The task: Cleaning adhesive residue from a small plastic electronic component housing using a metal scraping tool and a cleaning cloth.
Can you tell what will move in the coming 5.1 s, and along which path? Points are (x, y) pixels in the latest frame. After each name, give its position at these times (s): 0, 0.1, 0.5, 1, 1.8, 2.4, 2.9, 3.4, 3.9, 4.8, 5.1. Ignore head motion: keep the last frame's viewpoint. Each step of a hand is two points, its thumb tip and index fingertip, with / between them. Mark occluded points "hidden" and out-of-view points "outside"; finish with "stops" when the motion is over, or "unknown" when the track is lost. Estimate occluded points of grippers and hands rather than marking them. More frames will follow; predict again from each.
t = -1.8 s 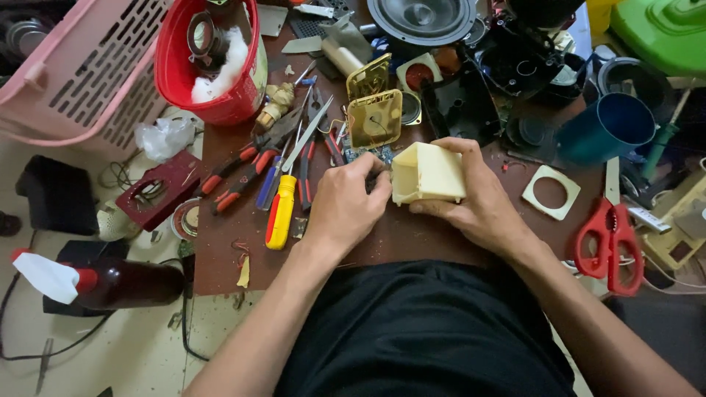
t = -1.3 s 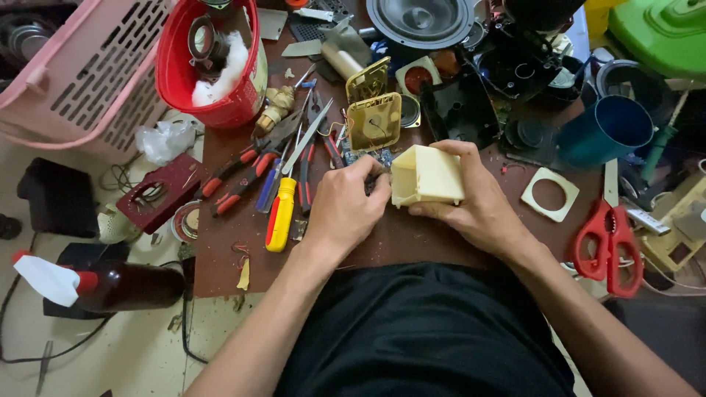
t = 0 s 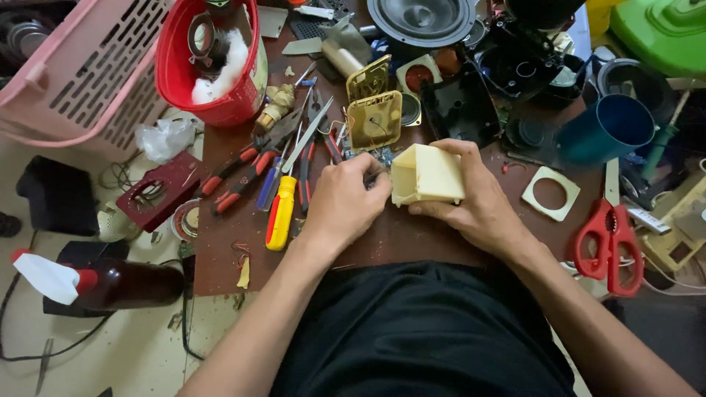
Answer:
right hand: (410, 212)/(435, 140) (410, 212)/(435, 142) (412, 212)/(436, 143) (411, 211)/(436, 140) (409, 211)/(436, 140) (412, 211)/(438, 141) (412, 213)/(433, 141) (414, 213)/(423, 140) (424, 216)/(424, 143) (423, 213)/(428, 139) (423, 210)/(432, 137)

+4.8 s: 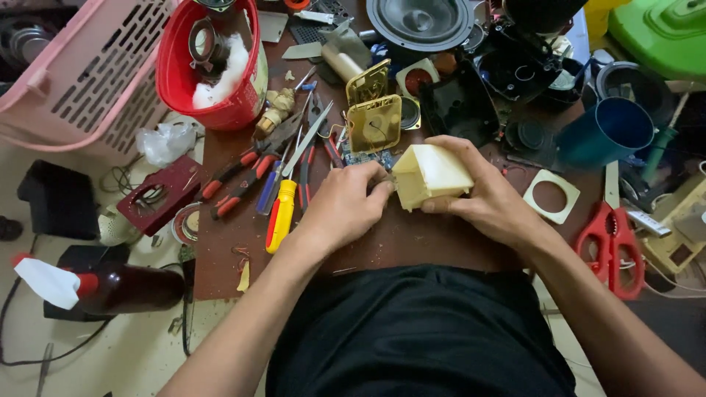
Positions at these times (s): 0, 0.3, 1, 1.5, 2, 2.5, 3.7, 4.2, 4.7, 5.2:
right hand: (422, 217)/(428, 143) (423, 214)/(431, 141) (421, 212)/(431, 139) (418, 213)/(426, 141) (421, 216)/(426, 142) (420, 215)/(425, 141) (419, 217)/(425, 142) (419, 216)/(424, 144) (425, 215)/(434, 141) (422, 210)/(445, 147)

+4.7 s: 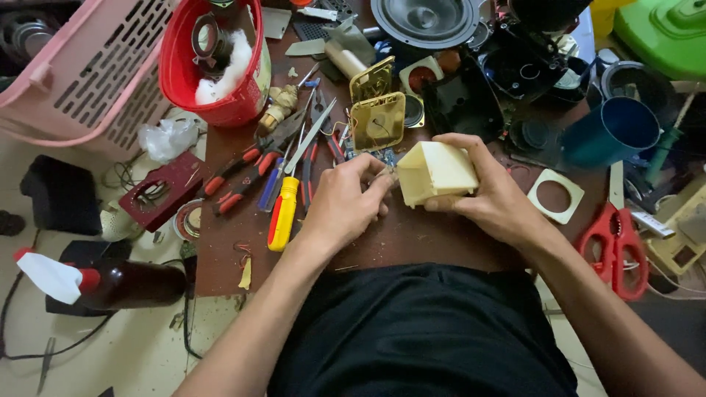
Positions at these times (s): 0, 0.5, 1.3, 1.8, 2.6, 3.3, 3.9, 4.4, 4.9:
right hand: (428, 214)/(438, 139) (425, 209)/(448, 145) (429, 204)/(452, 126) (408, 215)/(473, 166) (416, 191)/(468, 142) (419, 194)/(465, 141) (415, 193)/(459, 136) stops

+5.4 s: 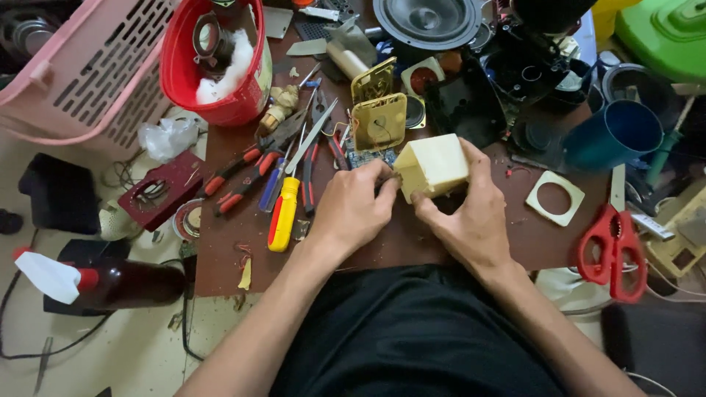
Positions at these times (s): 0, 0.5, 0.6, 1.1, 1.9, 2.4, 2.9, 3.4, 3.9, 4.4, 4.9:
cream plastic box housing: (431, 167) (442, 170) (441, 172) (445, 173) (444, 174) (444, 173) (443, 173) (443, 175) (442, 175) (450, 171) (442, 167)
razor blade: (397, 176) (377, 197) stops
thin pointed metal file: (311, 136) (311, 136) (312, 132) (320, 193) (396, 200) (397, 196) (397, 197) (398, 198) (397, 199) (382, 212) (380, 186)
left hand: (397, 182)/(398, 182) (328, 147)/(314, 144) (312, 152)/(298, 145) (334, 180)/(330, 179) (397, 217)/(403, 199) (398, 215)/(403, 199) (404, 216)/(406, 201) (400, 217)/(403, 202) (404, 217)/(405, 203) (399, 210)/(405, 199) (401, 173)/(405, 162)
right hand: (411, 198)/(461, 139) (417, 198)/(477, 136) (414, 199)/(476, 138) (426, 201)/(477, 130) (423, 204)/(467, 131) (426, 204)/(466, 132) (425, 204)/(467, 137) (422, 204)/(471, 144) (423, 206)/(470, 144) (426, 200)/(482, 124) (429, 196)/(470, 137)

